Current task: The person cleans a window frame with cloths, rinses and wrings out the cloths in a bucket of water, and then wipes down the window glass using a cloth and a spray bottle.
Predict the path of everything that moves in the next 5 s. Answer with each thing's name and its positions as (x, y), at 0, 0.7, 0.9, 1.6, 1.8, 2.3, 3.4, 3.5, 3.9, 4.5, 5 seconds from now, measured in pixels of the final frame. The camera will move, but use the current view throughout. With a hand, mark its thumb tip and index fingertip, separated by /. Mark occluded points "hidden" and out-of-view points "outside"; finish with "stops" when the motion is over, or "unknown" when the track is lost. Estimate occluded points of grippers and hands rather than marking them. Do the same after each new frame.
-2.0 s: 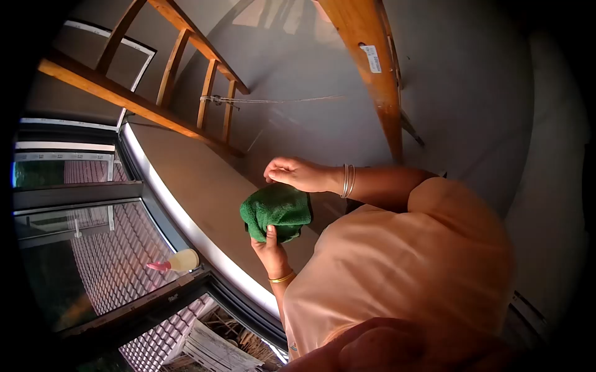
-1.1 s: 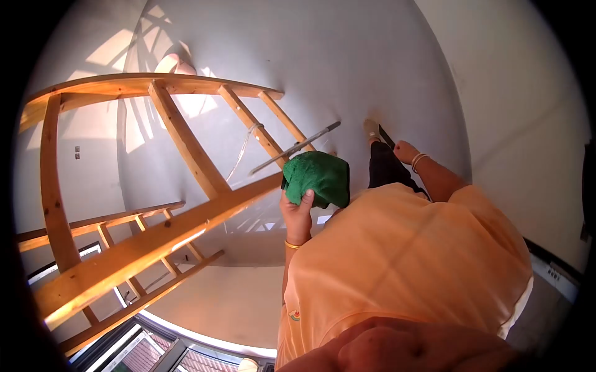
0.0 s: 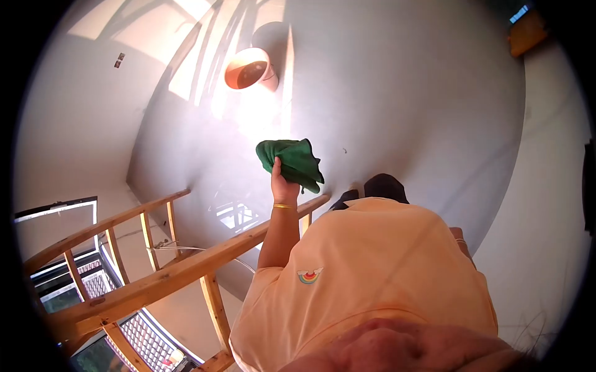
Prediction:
green and dark grey cloth: (292, 162) (232, 51) (231, 56) (249, 77) (254, 77) (247, 70) stops
left hand: (276, 159)/(286, 151) (218, 54)/(226, 51) (225, 61)/(230, 59) (257, 77)/(253, 78) (257, 75)/(254, 80) (241, 76)/(242, 74) (238, 79)/(240, 74) (240, 77)/(241, 73) (245, 72)/(247, 71) (241, 78)/(245, 73) (242, 69)/(244, 69)
right hand: (442, 231)/(442, 234) (275, 7)/(277, 9) (239, 28)/(240, 29) (260, 70)/(258, 70) (259, 73)/(258, 73) (246, 66)/(247, 67) (244, 68)/(243, 68) (244, 69)/(244, 69) (240, 70)/(243, 69) (246, 74)/(245, 74) (240, 68)/(243, 66)

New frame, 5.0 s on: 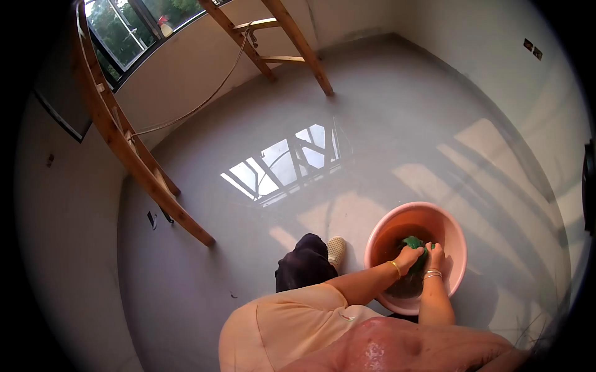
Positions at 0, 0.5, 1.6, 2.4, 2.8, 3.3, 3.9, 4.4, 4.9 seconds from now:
green and dark grey cloth: (416, 247) (405, 269) (411, 255) (404, 266) (418, 258) (405, 265) (403, 269) (416, 256) (435, 257)
left hand: (421, 245)/(422, 249) (409, 253)/(408, 259) (415, 240)/(414, 245) (410, 239)/(415, 245) (421, 245)/(422, 244) (409, 241)/(406, 244) (415, 241)/(419, 246) (427, 226)/(430, 235) (425, 254)/(431, 244)
right hand: (430, 243)/(433, 249) (405, 273)/(409, 270) (419, 261)/(429, 255) (410, 262)/(406, 257) (428, 247)/(429, 254) (408, 278)/(417, 271) (414, 247)/(417, 249) (431, 257)/(434, 252) (459, 251)/(459, 249)

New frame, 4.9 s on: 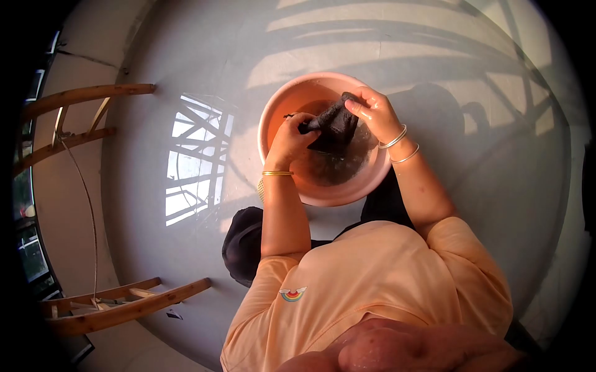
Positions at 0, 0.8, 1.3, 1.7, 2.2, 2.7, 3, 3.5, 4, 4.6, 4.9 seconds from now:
green and dark grey cloth: (333, 126) (331, 135) (326, 142) (340, 134) (336, 136) (324, 161) (332, 132) (339, 143) (334, 147) (338, 147) (328, 142)
left hand: (318, 134)/(315, 120) (317, 142)/(316, 140) (323, 148)/(320, 142) (342, 128)/(342, 125) (324, 151)/(315, 149) (313, 133)/(323, 137) (308, 129)/(318, 125) (322, 133)/(339, 130) (350, 161)/(334, 143) (337, 145)/(341, 135) (297, 132)/(327, 125)
right hand: (344, 104)/(343, 101) (335, 127)/(335, 121) (326, 143)/(327, 138) (330, 158)/(328, 132) (346, 150)/(327, 121) (328, 196)/(294, 157) (353, 108)/(341, 102) (337, 106)/(320, 116) (317, 135)/(326, 124) (345, 116)/(328, 116) (336, 134)/(337, 125)

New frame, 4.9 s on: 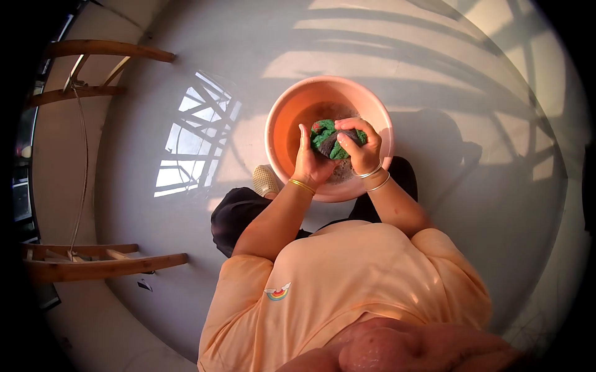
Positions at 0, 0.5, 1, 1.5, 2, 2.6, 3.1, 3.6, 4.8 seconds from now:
green and dark grey cloth: (332, 140) (346, 134) (316, 150) (309, 127) (289, 67) hidden hidden hidden (51, 298)
left hand: (307, 125)/(334, 125) (357, 146)/(360, 131) (336, 180)/(341, 176) (340, 174)/(345, 171) (301, 91)/(300, 59) unknown
right hand: (341, 133)/(344, 125) (350, 106)/(339, 108) (306, 146)/(299, 151) (315, 154)/(318, 156) (326, 123)/(323, 129) unknown

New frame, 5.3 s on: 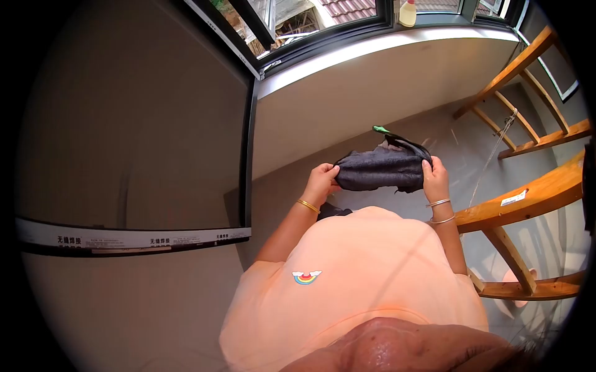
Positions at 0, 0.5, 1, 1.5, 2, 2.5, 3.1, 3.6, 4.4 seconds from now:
green and dark grey cloth: (382, 169) (423, 124) (443, 79) (445, 91) (428, 115) (431, 106) (435, 63) outside hidden
left hand: (337, 166)/(339, 169) (389, 90)/(387, 94) (416, 56)/(418, 51) (428, 72)/(431, 74) (411, 86)/(414, 85) (416, 79)/(414, 85) (432, 63)/(440, 70) outside unknown
right hand: (426, 161)/(427, 160) (473, 140)/(481, 141) (482, 108)/(486, 107) (469, 113)/(467, 113) (450, 137)/(459, 136) (461, 118)/(460, 118) (441, 65)/(436, 63) (470, 87)/(466, 88) (478, 88)/(476, 88)

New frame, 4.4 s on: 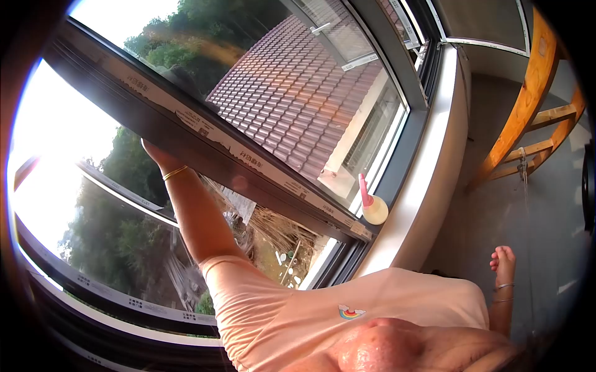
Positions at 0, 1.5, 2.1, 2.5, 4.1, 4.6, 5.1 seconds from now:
green and dark grey cloth: hidden (307, 236) (396, 230) (443, 182) (206, 82) (353, 202) (308, 108)
spray bottle with pink trigger: (373, 206) (373, 206) (373, 206) (371, 207) (361, 357) (357, 344) (360, 349)
left hand: (148, 126)/(158, 110) (286, 220)/(294, 211) (383, 229)/(376, 218) (389, 209)/(363, 207) (325, 368)/(324, 364) (323, 351)/(317, 348) (330, 361)/(337, 358)
right hand: (499, 248)/(497, 250) (446, 212)/(445, 205) (409, 240)/(391, 221) (447, 162)/(432, 164) (194, 83)/(184, 57) (358, 206)/(345, 188) (314, 91)/(293, 74)

